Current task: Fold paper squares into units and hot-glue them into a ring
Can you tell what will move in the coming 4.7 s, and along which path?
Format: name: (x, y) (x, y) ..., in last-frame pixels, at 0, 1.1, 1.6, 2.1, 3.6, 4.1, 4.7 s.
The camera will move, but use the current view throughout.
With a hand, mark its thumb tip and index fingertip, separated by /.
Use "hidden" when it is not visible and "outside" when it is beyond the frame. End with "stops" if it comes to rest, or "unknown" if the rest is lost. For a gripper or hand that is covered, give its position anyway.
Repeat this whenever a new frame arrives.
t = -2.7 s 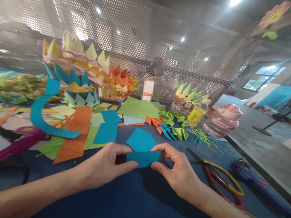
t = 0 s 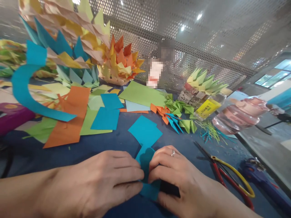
blue origami paper piece: (147, 171) (144, 166) (145, 163) (144, 166) (146, 178) (143, 174) (140, 172)
left hand: (129, 190)/(146, 191) (125, 192)/(142, 195) (135, 196)/(141, 197) (133, 204)/(139, 200) (145, 178)/(145, 184) (131, 210)/(144, 203) (125, 213)/(141, 205)
right hand: (155, 190)/(151, 187) (148, 176)/(154, 180) (149, 175)/(155, 181) (149, 179)/(154, 175) (150, 185)/(146, 189) (150, 185)/(150, 182) (146, 183)/(152, 186)

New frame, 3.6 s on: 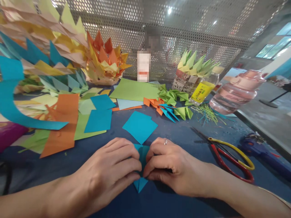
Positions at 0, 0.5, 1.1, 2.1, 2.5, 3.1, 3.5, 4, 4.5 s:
blue origami paper piece: (142, 168) (138, 165) (137, 164) (137, 163) (137, 162) (139, 164) (140, 164) (142, 163) (142, 167)
left hand: (139, 169)/(141, 174) (128, 199)/(142, 191) (125, 202)/(141, 192) (124, 200)/(141, 192) (135, 203)/(142, 190) (130, 211)/(141, 191) (120, 210)/(138, 190) (127, 204)/(141, 184) (136, 203)/(141, 179)
right hand: (147, 174)/(143, 178) (146, 174)/(146, 171) (143, 172)/(150, 175) (144, 167)/(149, 173) (140, 177)/(147, 170) (156, 167)/(151, 163) (156, 166)/(152, 164) (163, 147)/(149, 141) (157, 155)/(141, 154)

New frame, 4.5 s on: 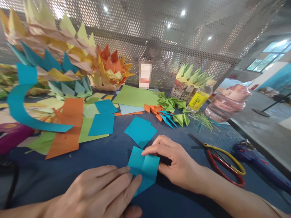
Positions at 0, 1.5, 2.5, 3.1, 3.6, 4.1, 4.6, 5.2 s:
blue origami paper piece: (144, 169) (139, 167) (142, 166) (140, 165) (139, 166) (139, 166) (141, 166) (138, 166)
left hand: (139, 202)/(142, 180) (132, 175)/(135, 184) (137, 168)/(137, 171) (133, 190)/(143, 184) (127, 194)/(142, 188) (131, 190)/(141, 186) (135, 184)/(138, 190) (120, 200)/(130, 190)
right hand: (156, 158)/(143, 157) (157, 186)/(145, 188) (163, 180)/(151, 194) (161, 183)/(152, 194) (162, 181)/(151, 194) (162, 181)/(150, 193) (162, 180)/(149, 192) (159, 184)/(147, 195)

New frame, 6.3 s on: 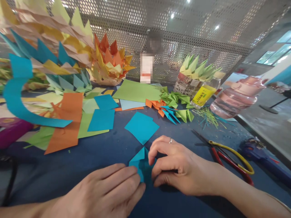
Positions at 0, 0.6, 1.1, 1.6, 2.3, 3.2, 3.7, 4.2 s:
left hand: (134, 193)/(144, 187) (130, 207)/(144, 193) (143, 189)/(148, 189) (146, 190)/(143, 192) (146, 189)/(143, 193) (146, 193)/(151, 190) (142, 192)/(143, 191) (125, 177)/(143, 177)
right hand: (152, 180)/(155, 183) (146, 176)/(155, 174) (148, 177)/(153, 168) (148, 178)/(149, 164) (156, 173)/(150, 159) (167, 160)/(149, 150) (161, 153)/(145, 150) (169, 180)/(148, 177)

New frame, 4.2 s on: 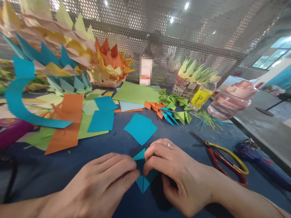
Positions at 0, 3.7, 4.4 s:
blue origami paper piece: (143, 171) (138, 152) (143, 161)
left hand: (125, 177)/(141, 176) (120, 154)/(131, 153) (125, 173)/(137, 168)
right hand: (167, 180)/(146, 176) (153, 111)/(144, 106) (154, 163)/(150, 172)

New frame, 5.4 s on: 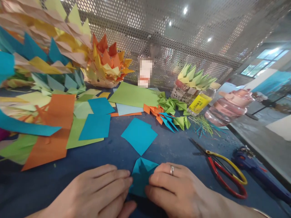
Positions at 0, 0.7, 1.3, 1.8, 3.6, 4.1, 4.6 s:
blue origami paper piece: (141, 176) (140, 173) (140, 174) (141, 172) (143, 176) (144, 189) (144, 192)
left hand: (133, 191)/(135, 190) (132, 194)/(135, 190) (134, 191)/(135, 191) (136, 194)/(135, 191) (130, 205)/(132, 197) (128, 203)/(131, 193) (129, 204)/(130, 198)
right hand: (154, 189)/(148, 199) (145, 181)/(146, 190) (148, 178)/(147, 188) (146, 178)/(146, 187) (149, 161)/(140, 155) (146, 173)/(144, 176) (142, 181)/(141, 178)

